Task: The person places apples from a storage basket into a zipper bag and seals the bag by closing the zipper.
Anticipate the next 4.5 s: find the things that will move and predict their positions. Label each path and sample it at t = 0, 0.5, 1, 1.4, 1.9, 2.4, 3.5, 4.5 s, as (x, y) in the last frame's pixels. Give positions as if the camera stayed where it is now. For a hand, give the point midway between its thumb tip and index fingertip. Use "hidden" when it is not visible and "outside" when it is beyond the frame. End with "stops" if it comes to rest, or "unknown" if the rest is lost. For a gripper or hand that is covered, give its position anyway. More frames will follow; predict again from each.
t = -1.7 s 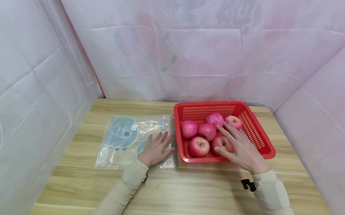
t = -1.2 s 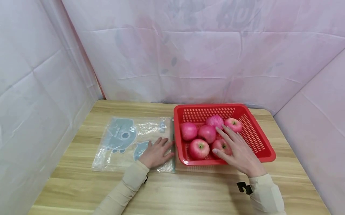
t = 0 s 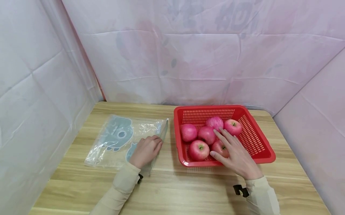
clear zipper bag with blue print: (128, 145) (128, 143) (133, 140) (136, 139) (138, 137) (135, 140) stops
left hand: (166, 144) (163, 140) (167, 140) (169, 138) (162, 133) (147, 123) (149, 125) (148, 126)
right hand: (219, 143) (214, 141) (186, 139) (174, 140) (178, 145) (182, 148) (190, 139) (203, 151)

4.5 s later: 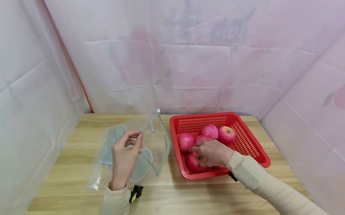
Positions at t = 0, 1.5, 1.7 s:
red apple: (196, 162) (196, 155) (196, 153)

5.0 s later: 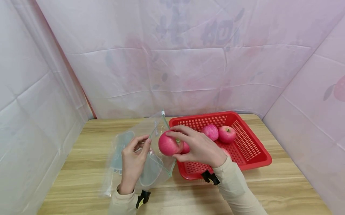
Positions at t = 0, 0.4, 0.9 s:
red apple: (170, 144) (168, 145) (163, 151)

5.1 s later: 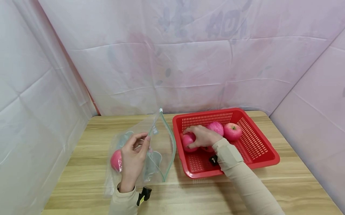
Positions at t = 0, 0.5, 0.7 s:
red apple: (189, 142) (192, 136) (193, 135)
right hand: (190, 142) (193, 137) (194, 135)

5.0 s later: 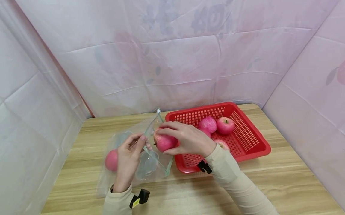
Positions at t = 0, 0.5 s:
red apple: (165, 140) (134, 160)
right hand: (165, 144) (171, 134)

